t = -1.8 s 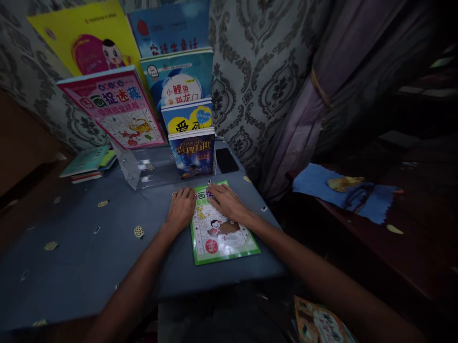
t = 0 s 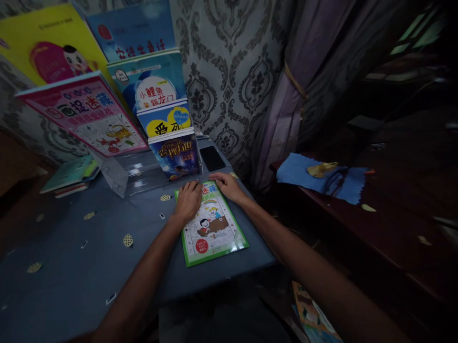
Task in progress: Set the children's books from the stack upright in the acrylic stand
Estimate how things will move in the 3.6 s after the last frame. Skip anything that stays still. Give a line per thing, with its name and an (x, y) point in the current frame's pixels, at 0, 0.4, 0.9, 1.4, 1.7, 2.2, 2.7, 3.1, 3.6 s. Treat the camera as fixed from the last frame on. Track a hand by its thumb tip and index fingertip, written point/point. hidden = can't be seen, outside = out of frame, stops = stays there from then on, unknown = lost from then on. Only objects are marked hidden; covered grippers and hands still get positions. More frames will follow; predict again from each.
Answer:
left hand: (202, 191)/(204, 186) (208, 194)/(210, 187) (209, 196)/(211, 189) (211, 198)/(213, 191) (211, 198)/(212, 193) (211, 199)/(212, 193) (216, 209)/(220, 201) (230, 230)/(236, 223) (236, 248)/(242, 236)

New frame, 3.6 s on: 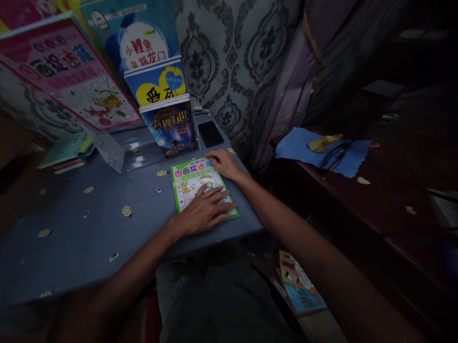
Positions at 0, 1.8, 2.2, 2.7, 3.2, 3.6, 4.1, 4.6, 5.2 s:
left hand: (228, 216)/(235, 206) (229, 223)/(236, 212) (229, 222)/(237, 212) (229, 222)/(236, 212) (229, 222)/(236, 212) (207, 233)/(213, 221) (183, 240)/(192, 229) stops

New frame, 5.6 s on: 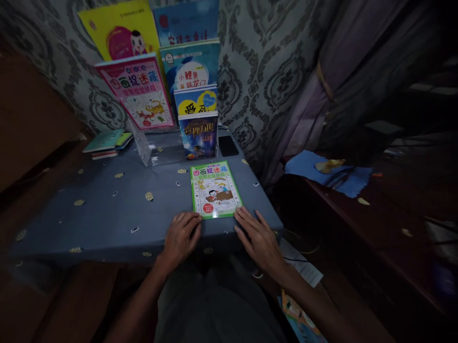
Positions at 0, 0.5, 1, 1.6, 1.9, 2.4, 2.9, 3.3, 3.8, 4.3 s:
left hand: (198, 224)/(204, 220) (200, 203)/(203, 196) (200, 181)/(199, 178) (199, 179)/(199, 177) (199, 179)/(198, 178) (199, 179)/(199, 177) (225, 224)/(227, 204) (211, 218)/(216, 203) (202, 170)/(205, 167) (201, 171)/(204, 167)
right hand: (238, 228)/(230, 213) (226, 207)/(222, 206) (213, 173)/(209, 170) (221, 170)/(219, 166) (222, 170)/(219, 166) (222, 170)/(219, 166) (222, 169)/(219, 165) (226, 172)/(223, 168) (210, 177)/(206, 171) (226, 174)/(222, 169)

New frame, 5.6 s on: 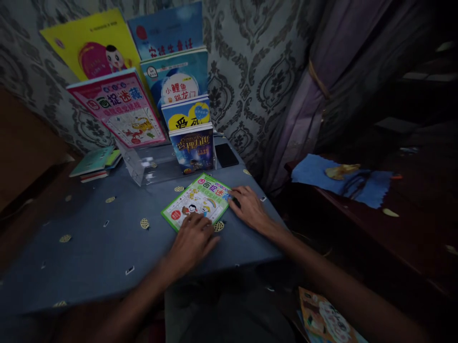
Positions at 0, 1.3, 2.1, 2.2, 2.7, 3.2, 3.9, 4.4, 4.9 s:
left hand: (218, 237)/(215, 234) (202, 183)/(209, 175) (227, 213)/(232, 206) (226, 217)/(236, 210) (223, 218)/(235, 210) (225, 217)/(232, 214) (224, 222)/(231, 216) (210, 234)/(219, 223) (189, 245)/(201, 234)
right hand: (229, 199)/(226, 192) (214, 184)/(204, 182) (216, 180)/(206, 179) (216, 180)/(206, 179) (218, 186)/(207, 183) (237, 209)/(224, 205) (240, 215)/(226, 210) stops

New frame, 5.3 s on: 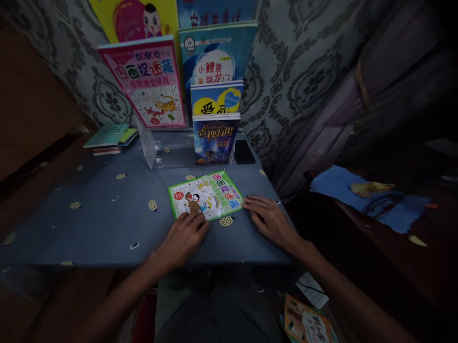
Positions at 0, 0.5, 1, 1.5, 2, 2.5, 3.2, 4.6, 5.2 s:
right hand: (252, 210)/(238, 205) (126, 246)/(125, 247) (157, 243)/(151, 241) (218, 185)/(211, 178) (225, 188)/(218, 179) (245, 211)/(236, 205) (250, 214)/(242, 214) (171, 245)/(164, 244) (171, 204)/(165, 203)

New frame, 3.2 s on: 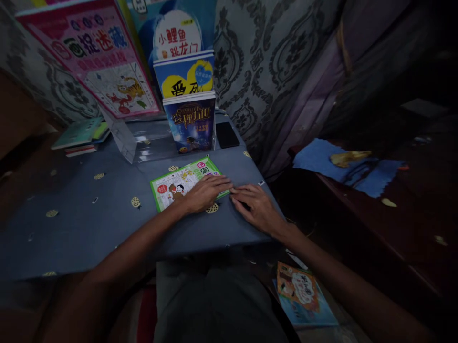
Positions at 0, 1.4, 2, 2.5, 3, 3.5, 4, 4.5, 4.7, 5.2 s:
left hand: (217, 191)/(233, 189) (163, 172)/(172, 170) (155, 167)/(161, 167) (151, 166)/(162, 169) (159, 171)/(165, 172) (166, 180)/(171, 180) (166, 177)/(171, 178) (169, 177)/(174, 179) (173, 176)/(174, 178) (176, 174)/(178, 169)
right hand: (233, 199)/(226, 200) (156, 241)/(149, 241) (154, 200)/(148, 199) (152, 195)/(146, 191) (191, 205)/(189, 204) (207, 184)/(205, 178) (209, 179)/(206, 170) (206, 173)/(202, 165) (200, 165)/(197, 158) (200, 162)/(199, 153)

